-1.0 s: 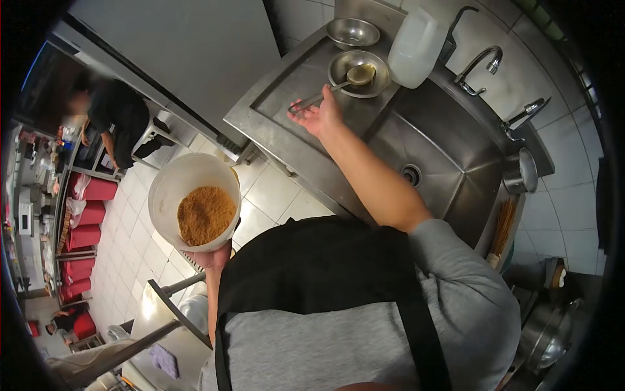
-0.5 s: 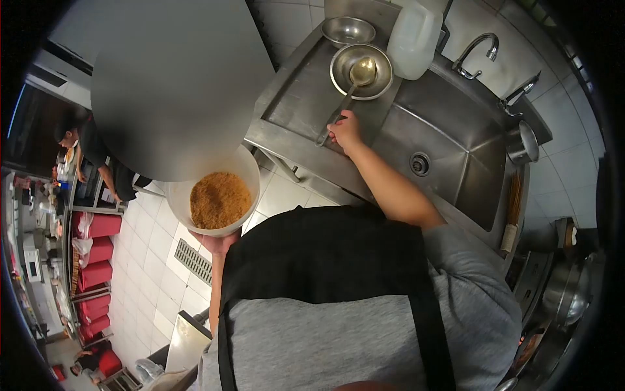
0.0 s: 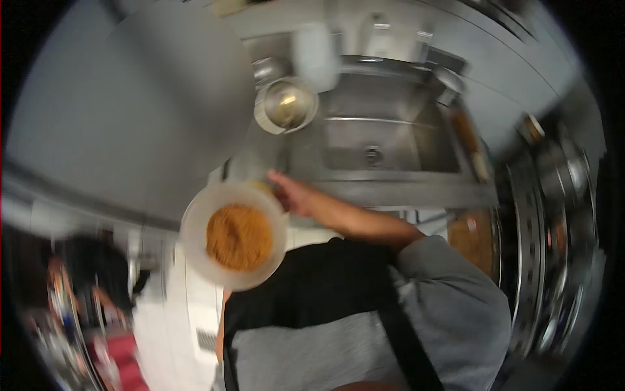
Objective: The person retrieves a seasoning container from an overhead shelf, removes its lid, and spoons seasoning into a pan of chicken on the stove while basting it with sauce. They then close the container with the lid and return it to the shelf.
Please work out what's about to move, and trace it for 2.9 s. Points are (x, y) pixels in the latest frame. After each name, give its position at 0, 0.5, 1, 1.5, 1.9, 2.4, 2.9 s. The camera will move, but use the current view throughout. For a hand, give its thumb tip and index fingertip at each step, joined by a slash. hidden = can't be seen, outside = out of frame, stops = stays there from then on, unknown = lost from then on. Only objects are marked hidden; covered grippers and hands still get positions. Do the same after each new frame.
translucent plastic seasoning container: (235, 236) (313, 202) (440, 219) (469, 230) (475, 224) (521, 191) (559, 115)
round yellow lid: (264, 189) (394, 183) (490, 227) (521, 243) (522, 241) (536, 166) hidden
left hand: (203, 252)/(222, 228) (280, 212)/(312, 199) (436, 214)/(445, 205) (464, 222)/(469, 216) (471, 211)/(475, 213) (501, 189)/(516, 187) (426, 174)/(384, 118)
right hand: (271, 173)/(262, 190) (390, 223)/(394, 191) (473, 275)/(482, 241) (499, 280)/(523, 236) (502, 270)/(526, 227) (535, 229)/(570, 208) (570, 176)/(551, 119)

